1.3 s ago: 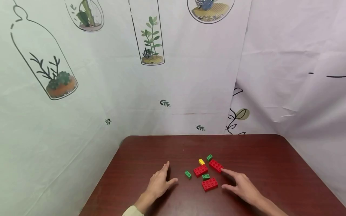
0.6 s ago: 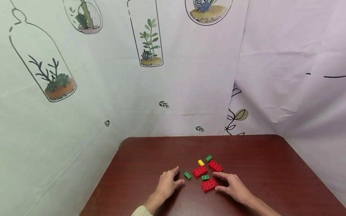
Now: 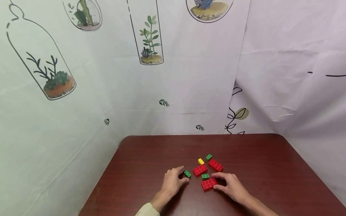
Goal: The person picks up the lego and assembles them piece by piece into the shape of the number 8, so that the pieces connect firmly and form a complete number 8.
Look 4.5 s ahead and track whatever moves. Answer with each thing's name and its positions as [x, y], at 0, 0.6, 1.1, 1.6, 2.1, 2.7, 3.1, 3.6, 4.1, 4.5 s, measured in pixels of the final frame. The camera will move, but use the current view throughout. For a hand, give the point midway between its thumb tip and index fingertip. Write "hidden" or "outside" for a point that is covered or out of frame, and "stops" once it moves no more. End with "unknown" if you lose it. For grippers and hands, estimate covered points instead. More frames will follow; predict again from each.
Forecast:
small green lego brick: [187, 173] [188, 173] [187, 173] [188, 173] [189, 173] [193, 176] [196, 179] stops
left hand: [184, 175] [186, 175] [186, 175] [187, 175] [188, 174] [193, 177] [196, 181] [197, 182] stops

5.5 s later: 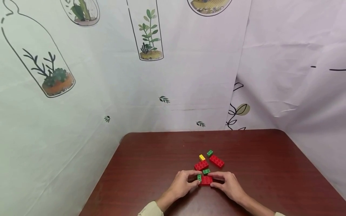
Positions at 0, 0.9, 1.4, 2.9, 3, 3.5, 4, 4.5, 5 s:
right hand: [207, 182] [208, 182] [210, 175] [204, 172] [204, 172] [204, 173] [205, 174] [206, 172] [210, 170]

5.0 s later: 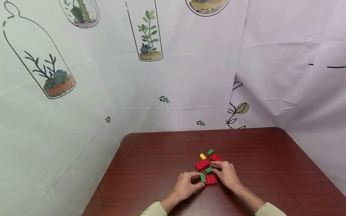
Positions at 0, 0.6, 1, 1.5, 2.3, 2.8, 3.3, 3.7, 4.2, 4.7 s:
small green lego brick: [209, 170] [209, 170] [209, 169] [212, 167] [215, 166] [215, 173] [214, 176] stops
right hand: [210, 169] [208, 171] [208, 170] [211, 168] [214, 168] [213, 175] [212, 178] [211, 179] stops

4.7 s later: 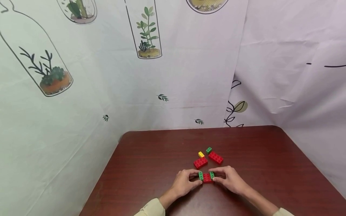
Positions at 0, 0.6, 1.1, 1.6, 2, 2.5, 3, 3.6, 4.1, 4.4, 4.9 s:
large red lego brick: [201, 163] [201, 163] [201, 163] [201, 163] [201, 162] [200, 163] [198, 163] [205, 168] [207, 171] stops
left hand: [201, 181] [196, 172] [193, 162] [195, 164] [195, 163] [195, 164] [193, 163] [200, 169] [200, 172] stops

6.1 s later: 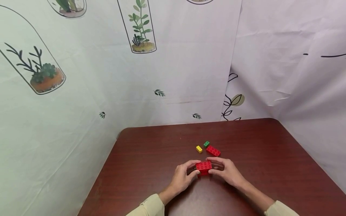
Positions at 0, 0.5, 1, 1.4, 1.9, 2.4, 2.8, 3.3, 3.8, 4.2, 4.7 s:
left hand: [199, 169] [199, 169] [198, 167] [199, 167] [198, 168] [199, 165] [195, 146] [196, 145] [198, 147] stops

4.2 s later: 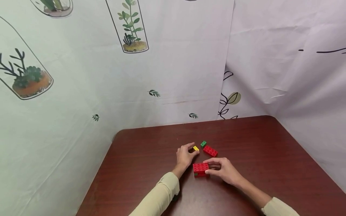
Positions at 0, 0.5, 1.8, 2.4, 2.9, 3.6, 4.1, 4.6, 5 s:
small yellow lego brick: [196, 149] [195, 150] [193, 163] [194, 165] stops
left hand: [195, 148] [195, 150] [193, 164] [195, 167] stops
right hand: [203, 170] [203, 170] [203, 170] [203, 170] [203, 170] [203, 169] [205, 158] [206, 145] [205, 143]

